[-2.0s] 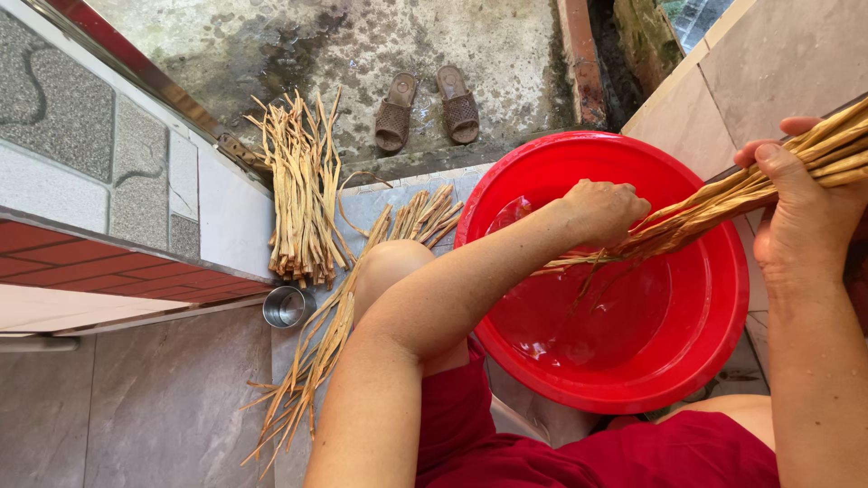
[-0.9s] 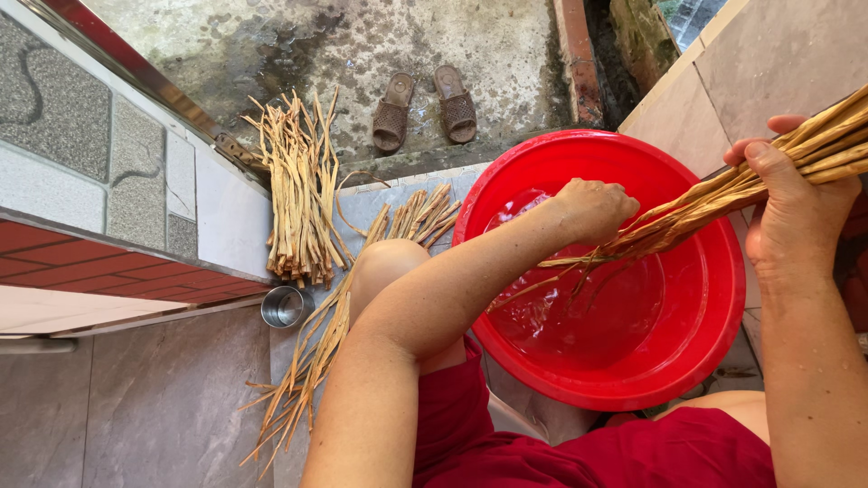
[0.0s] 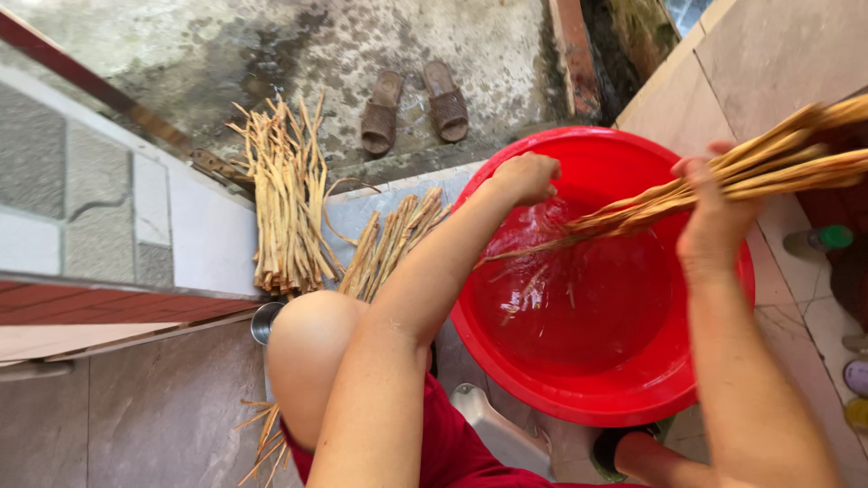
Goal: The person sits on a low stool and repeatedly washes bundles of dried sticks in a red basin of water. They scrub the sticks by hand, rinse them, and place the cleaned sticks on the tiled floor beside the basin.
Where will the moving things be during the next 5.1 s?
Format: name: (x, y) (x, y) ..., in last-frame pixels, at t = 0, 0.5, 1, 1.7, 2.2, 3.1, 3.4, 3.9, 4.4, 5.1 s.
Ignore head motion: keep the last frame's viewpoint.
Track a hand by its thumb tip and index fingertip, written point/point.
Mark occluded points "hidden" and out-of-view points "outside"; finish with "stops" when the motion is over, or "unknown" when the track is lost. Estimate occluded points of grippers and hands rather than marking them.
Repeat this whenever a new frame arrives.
bundle of long dried tan stalks: (712, 183) (542, 293) (533, 288) (532, 289) (542, 289) (564, 307) (554, 284) (559, 316) (588, 277) (572, 238)
left hand: (551, 194)/(555, 178) (572, 266)/(568, 259) (546, 240)/(558, 257) (547, 230)/(576, 241) (526, 226)/(555, 242) (577, 249)/(575, 251) (561, 241)/(568, 249) (544, 254)/(557, 279) (593, 255)/(578, 240) (602, 277)/(612, 258)
right hand: (693, 168)/(719, 151) (567, 283)/(566, 282) (555, 251)/(552, 251) (555, 231)/(552, 230) (574, 233)/(588, 221) (599, 259)/(587, 263) (590, 239)/(596, 237) (597, 265)/(596, 268) (595, 229)/(595, 228) (629, 261)/(635, 263)

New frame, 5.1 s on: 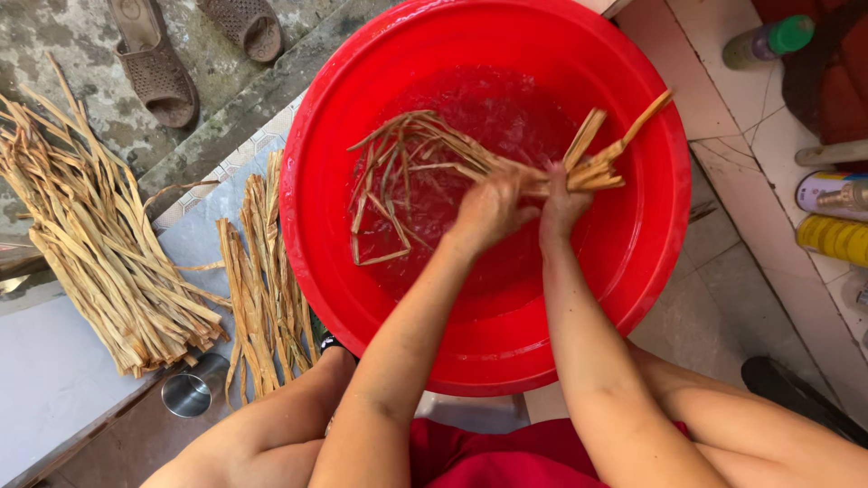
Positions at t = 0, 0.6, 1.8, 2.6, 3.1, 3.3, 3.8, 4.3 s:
bundle of long dried tan stalks: (481, 163) (478, 215) (474, 213) (434, 225) (443, 222) (478, 226) (494, 276) (467, 304)
left hand: (529, 208)/(536, 177) (473, 178)/(462, 173) (488, 204)/(494, 211) (417, 170)/(452, 146) (417, 162)/(453, 157) (495, 189)/(504, 190) (514, 258)/(506, 259) (483, 250)/(482, 250)
right hand: (557, 164)/(565, 162) (551, 186)/(581, 183) (508, 171)/(496, 179) (424, 199)/(430, 168) (437, 184)/(445, 159) (494, 164)/(484, 191) (487, 205)/(482, 206) (441, 182)/(434, 179)

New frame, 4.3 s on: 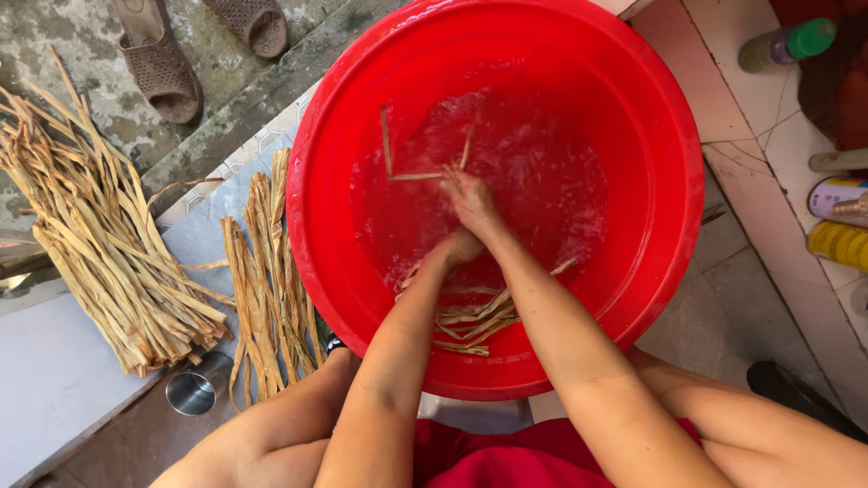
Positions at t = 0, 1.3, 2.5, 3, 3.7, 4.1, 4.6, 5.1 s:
bundle of long dried tan stalks: (475, 298) (431, 185) (451, 179) (471, 187) (482, 181) (452, 153) (526, 205) (437, 104)
left hand: (492, 244)/(492, 244) (420, 205)/(453, 175) (463, 194)/(460, 209) (483, 245)/(480, 238) (508, 255)/(509, 245) (445, 250)/(443, 244) (533, 325)/(517, 307) (391, 208)/(380, 191)
right hand: (452, 174)/(445, 170) (436, 191)/(451, 171) (486, 229)/(483, 231) (509, 235)/(498, 236) (492, 220)/(485, 223) (542, 202)/(542, 209) (518, 212)/(518, 211) (608, 176)/(588, 173)

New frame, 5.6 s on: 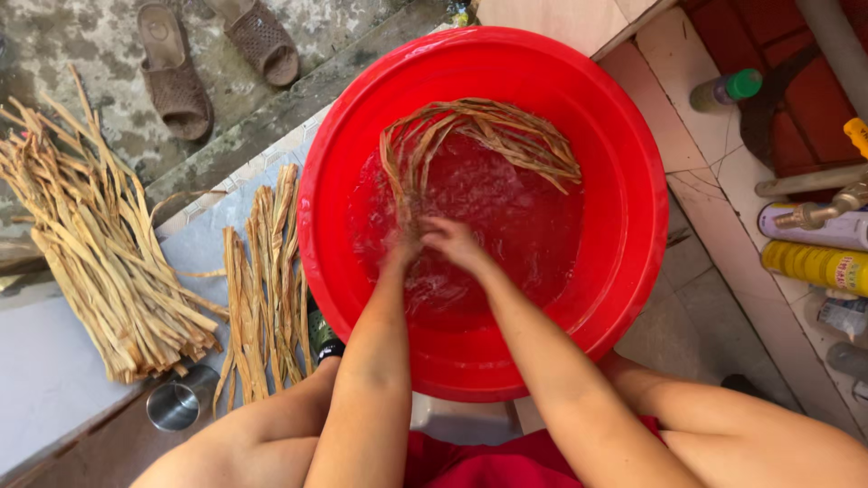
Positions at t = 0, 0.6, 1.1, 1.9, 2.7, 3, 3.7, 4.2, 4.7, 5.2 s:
bundle of long dried tan stalks: (427, 133) (426, 201) (533, 227) (512, 172) outside hidden (12, 356) (34, 316) outside outside
single dried tan stalk: hidden hidden hidden hidden hidden (483, 167) (483, 167) (472, 152) (374, 246) (185, 321)
left hand: (413, 255)/(411, 242) (494, 311)/(491, 302) (453, 230)/(453, 217) (516, 272)/(509, 252) (450, 198)/(456, 185) (227, 32)/(204, 69) (84, 290)/(63, 299) (148, 321)/(118, 327) (244, 281)/(244, 257) (249, 270)/(265, 260)
right hand: (425, 235)/(433, 218) (461, 262)/(456, 239) (600, 192)/(574, 187) (505, 201)/(497, 202) (514, 219)/(506, 210) (493, 240)/(486, 233) (491, 240)/(485, 233) (511, 219)/(523, 223) (380, 217)/(371, 214) (368, 229)/(352, 227)

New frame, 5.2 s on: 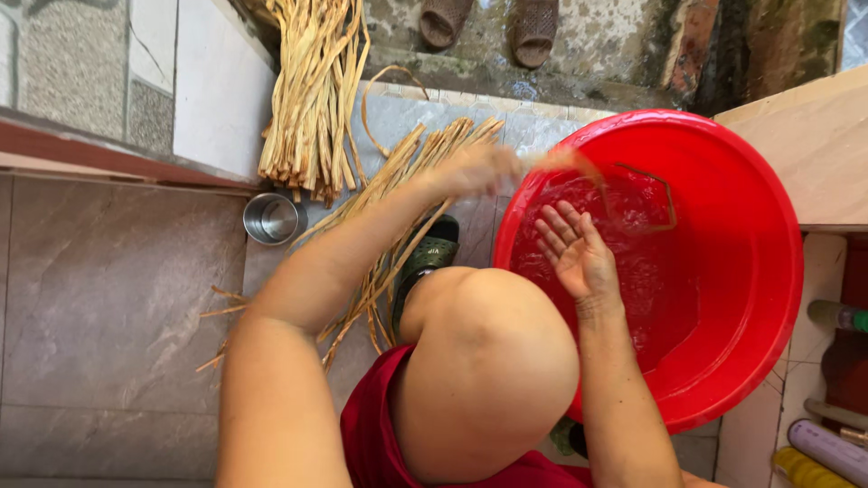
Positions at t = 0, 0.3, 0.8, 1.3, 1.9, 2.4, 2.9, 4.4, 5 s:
single dried tan stalk: (604, 176) (571, 68) (360, 56) hidden hidden hidden hidden hidden hidden
bundle of long dried tan stalks: (377, 197) (377, 197) (377, 197) (377, 197) (377, 197) (363, 242) (373, 182) (586, 325) (587, 324)
left hand: (513, 174)/(524, 177) (340, 19)/(357, 44) (262, 52)/(278, 55) (221, 26)/(246, 32) (363, 230)/(326, 210) (380, 245)/(362, 236) (397, 194)/(388, 182) (588, 280)/(558, 280) (612, 267)/(605, 271)
right hand: (589, 217)/(563, 206) (576, 254)/(562, 245) (562, 261)/(552, 256) (564, 266)/(555, 260) (541, 273)/(530, 269) (449, 277)/(439, 275) (554, 272)/(544, 265) (631, 282)/(615, 284) (624, 259)/(612, 251)

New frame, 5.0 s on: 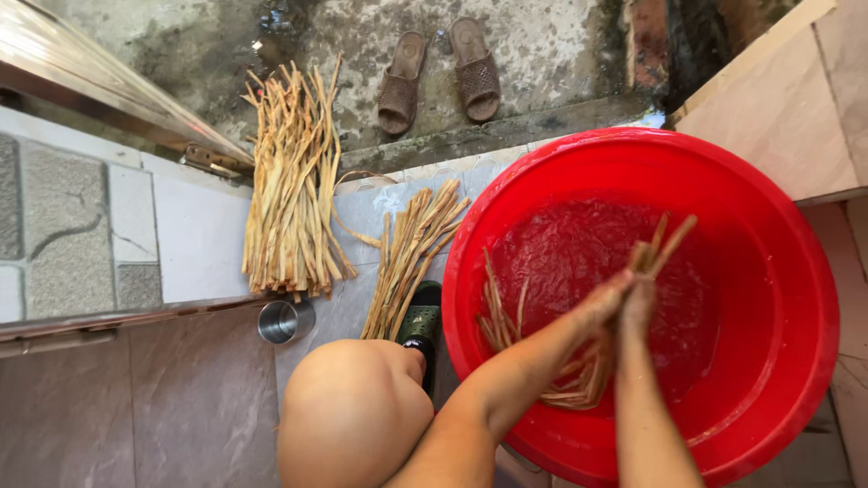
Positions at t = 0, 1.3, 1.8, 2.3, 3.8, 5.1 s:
bundle of long dried tan stalks: (601, 352) (572, 329) (592, 341) (615, 328) (597, 300) (602, 247)
left hand: (630, 276)/(630, 281) (593, 261)/(607, 273) (583, 265)/(583, 265) (623, 267)/(620, 263) (583, 207)/(642, 221) (613, 163)/(605, 159)
right hand: (630, 269)/(621, 261) (588, 279)/(587, 271) (648, 296)/(651, 281) (611, 260)/(627, 252) (621, 243)/(610, 222) (575, 284)/(574, 268)

